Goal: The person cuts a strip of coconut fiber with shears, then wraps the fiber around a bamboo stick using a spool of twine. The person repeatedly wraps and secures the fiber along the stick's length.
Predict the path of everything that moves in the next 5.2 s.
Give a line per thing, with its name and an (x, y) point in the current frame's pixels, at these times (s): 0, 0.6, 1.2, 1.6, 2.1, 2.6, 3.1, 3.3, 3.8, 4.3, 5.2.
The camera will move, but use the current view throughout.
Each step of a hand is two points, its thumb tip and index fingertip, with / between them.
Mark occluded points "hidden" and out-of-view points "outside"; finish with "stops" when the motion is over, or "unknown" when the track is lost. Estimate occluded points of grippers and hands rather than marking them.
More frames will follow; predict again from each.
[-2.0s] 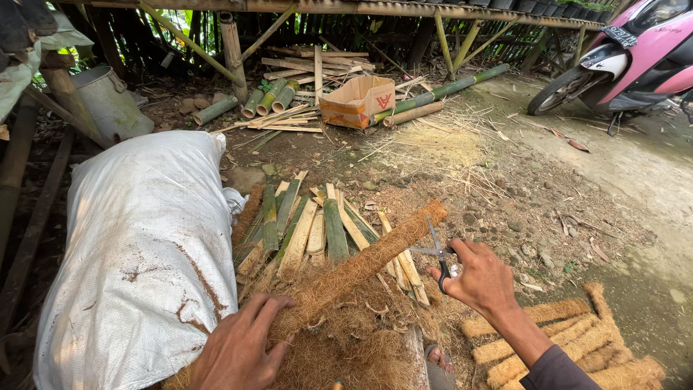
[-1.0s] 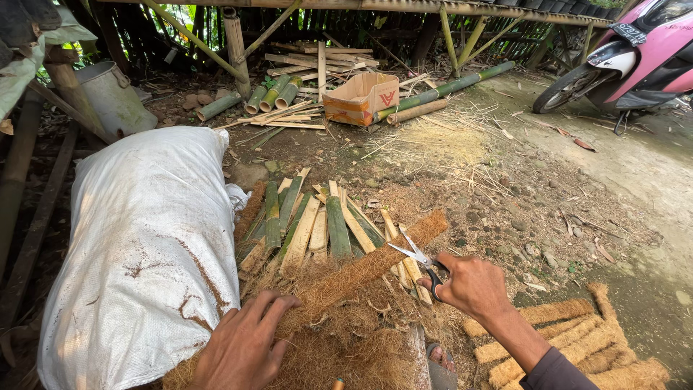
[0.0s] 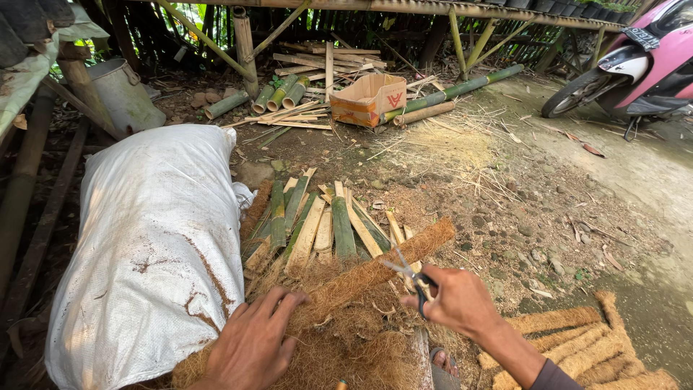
coconut fiber-wrapped stick: (344, 287) (348, 288) (376, 271) (346, 203) (332, 225) (372, 276) (370, 284) (369, 282) (374, 287) (375, 286) (383, 294)
black-handled scissors: (412, 275) (396, 288) (416, 287) (417, 278) (405, 316) (402, 299) (395, 312) (394, 310) (395, 306) (401, 303) (395, 312)
left hand: (288, 343)/(301, 299) (313, 326)/(314, 281) (318, 315)/(325, 289) (322, 206)/(278, 154) (331, 269)/(340, 261) (362, 341)/(368, 315) (357, 344)/(358, 322) (355, 340)/(362, 320) (358, 344)/(361, 329) (359, 345)/(361, 323) (364, 354)/(348, 326)
right hand: (404, 299)/(425, 290) (397, 295)/(415, 294) (429, 280)/(419, 259) (395, 285)/(411, 270) (392, 323)/(388, 310) (401, 315)/(406, 282) (415, 324)/(418, 310) (411, 318)/(414, 308) (391, 327)/(410, 297) (393, 322)/(414, 287) (394, 328)/(412, 298)

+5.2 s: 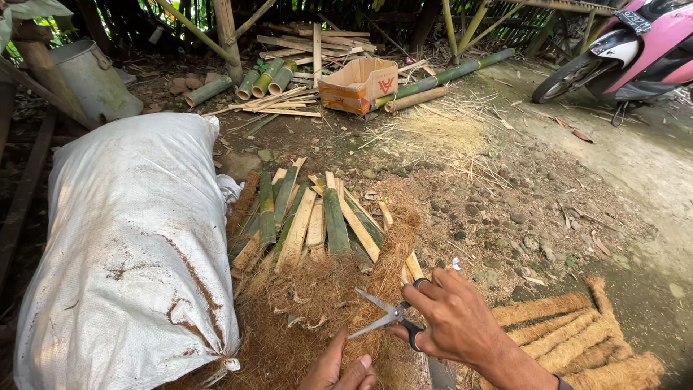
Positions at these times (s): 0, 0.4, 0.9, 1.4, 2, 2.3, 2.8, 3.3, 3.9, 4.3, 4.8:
coconut fiber-wrapped stick: (381, 292) (365, 284) (366, 285) (378, 289) (365, 293) (381, 306) (382, 310) (384, 309) (382, 311) (372, 315) (364, 309)
black-handled scissors: (395, 313) (395, 315) (393, 312) (401, 299) (438, 266) (440, 266) (435, 263) (435, 263) (446, 270) (445, 272) (445, 263)
left hand: (363, 357)/(345, 326) (358, 349)/(362, 321) (357, 349)/(355, 323) (363, 357)/(355, 327) (352, 355)/(365, 338) (355, 367)/(363, 347) (355, 366)/(345, 335) (361, 362)/(348, 333) (343, 367)/(340, 349) (330, 367)/(323, 344) (329, 360)/(322, 334)
right hand: (395, 331)/(413, 298) (390, 342)/(407, 301) (411, 315)/(412, 302) (398, 315)/(419, 290) (418, 289)/(446, 252) (418, 288)/(445, 255) (444, 273)/(457, 270) (446, 272)/(459, 266) (429, 311)/(445, 281) (430, 315)/(445, 275) (434, 281)/(453, 267)

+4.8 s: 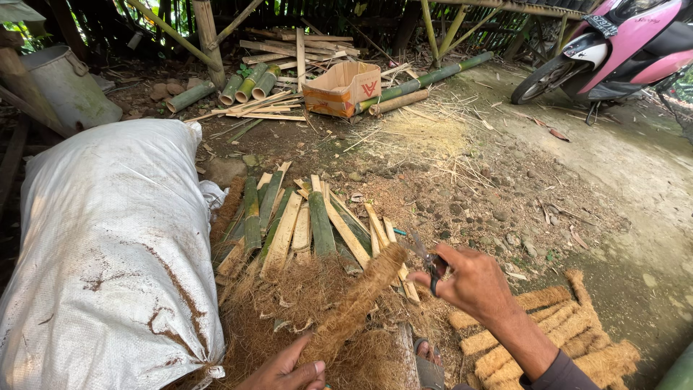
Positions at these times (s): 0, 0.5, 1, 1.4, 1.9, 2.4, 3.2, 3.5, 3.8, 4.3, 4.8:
coconut fiber-wrapped stick: (350, 309) (355, 314) (358, 277) (334, 286) (350, 296) (365, 311) (324, 297) (357, 295) (361, 296) (347, 292) (346, 293)
black-handled scissors: (427, 260) (415, 261) (440, 251) (413, 266) (419, 263) (420, 256) (401, 285) (384, 292) (386, 288) (390, 283) (385, 309)
left hand: (316, 361)/(309, 336) (328, 363)/(317, 334) (322, 342)/(315, 312) (301, 334)/(327, 329) (308, 340)/(336, 338) (327, 343)/(338, 340) (336, 352)/(324, 316) (338, 381)/(359, 348) (338, 357)/(358, 345) (351, 366)/(341, 318) (364, 362)/(341, 322)
right hand: (416, 278)/(434, 264) (405, 282)/(431, 262) (413, 268)/(427, 271) (393, 289)/(413, 258) (392, 293)/(413, 258) (413, 270)/(428, 245) (391, 299)/(410, 263) (373, 314)/(392, 277) (378, 303)/(396, 277) (385, 294)/(405, 281) (404, 311)/(394, 284)

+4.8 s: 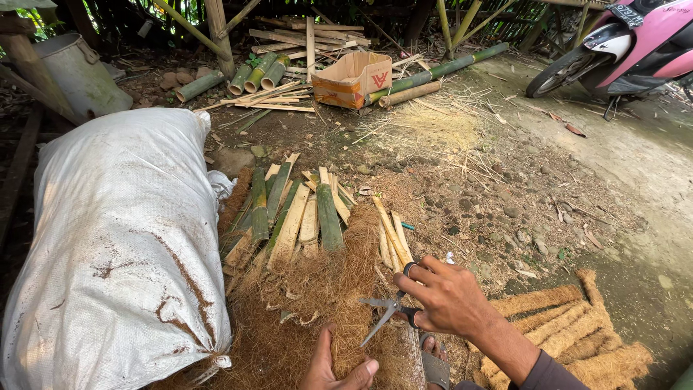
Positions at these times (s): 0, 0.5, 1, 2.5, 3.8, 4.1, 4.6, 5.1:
coconut fiber-wrapped stick: (353, 287) (363, 294) (346, 286) (366, 297) (372, 299) (377, 303) (374, 303) (356, 295)
black-handled scissors: (393, 305) (389, 303) (395, 309) (405, 273) (430, 257) (430, 259) (434, 259) (408, 282)
left hand: (370, 358)/(347, 317) (367, 360)/(338, 322) (358, 352)/(327, 322) (356, 346)/(335, 325) (352, 350)/(360, 328) (352, 351)/(344, 335) (348, 351)/(343, 335) (338, 344)/(353, 327)
right hand: (412, 307)/(402, 280) (409, 302)/(405, 285) (398, 313)/(405, 289) (412, 283)/(431, 273) (410, 286)/(433, 258) (415, 286)/(436, 268) (423, 272)/(444, 272) (398, 302)/(422, 271)

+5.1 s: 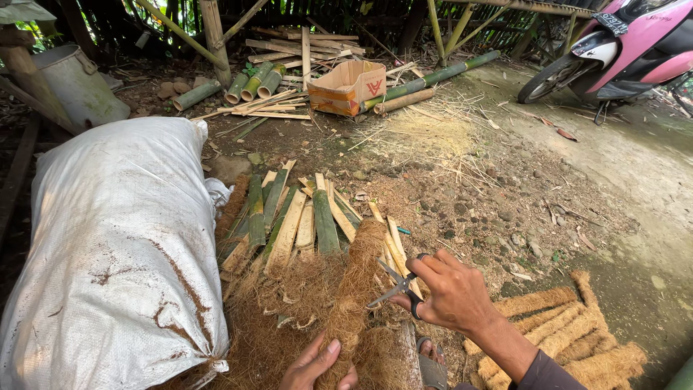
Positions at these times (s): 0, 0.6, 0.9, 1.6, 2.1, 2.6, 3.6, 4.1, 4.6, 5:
coconut fiber-wrapped stick: (352, 298) (365, 301) (370, 303) (375, 304) (370, 300) (372, 295) (369, 292) (376, 299) (371, 294) (367, 290)
black-handled scissors: (403, 284) (419, 270) (419, 274) (423, 275) (415, 266) (416, 262) (417, 269) (418, 267) (402, 281) (397, 296)
left hand: (335, 346)/(349, 330) (344, 351)/(346, 334) (348, 352)/(344, 338) (349, 353)/(358, 337) (357, 349)/(348, 310) (365, 355)/(347, 310) (359, 352)/(347, 311) (358, 348)/(351, 314) (349, 342)/(352, 324) (345, 341)/(346, 321)
right hand: (393, 304)/(416, 273) (408, 288)/(426, 266) (411, 276)/(427, 268) (419, 271)/(430, 268) (404, 281)/(425, 259) (415, 271)/(436, 263) (408, 284)/(432, 263) (417, 275)/(433, 271) (407, 292)/(422, 273) (395, 310)/(414, 288)

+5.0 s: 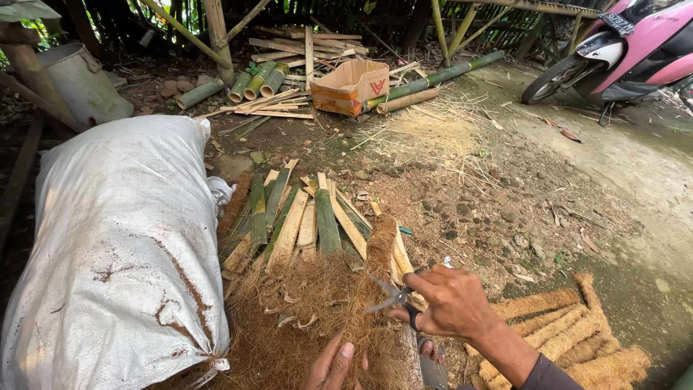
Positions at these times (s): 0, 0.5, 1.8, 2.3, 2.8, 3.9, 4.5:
coconut fiber-wrapped stick: (368, 290) (368, 290) (424, 227) (582, 372) (571, 365) stops
black-handled scissors: (398, 297) (394, 295) (468, 296) outside (510, 325) hidden hidden
left hand: (346, 342)/(347, 321) (347, 343)/(342, 316) (372, 288)/(373, 272) unknown
right hand: (396, 311)/(415, 290) (397, 300)/(413, 291) (445, 325)/(446, 302) outside (487, 332)/(497, 329) outside (366, 262)/(376, 245)

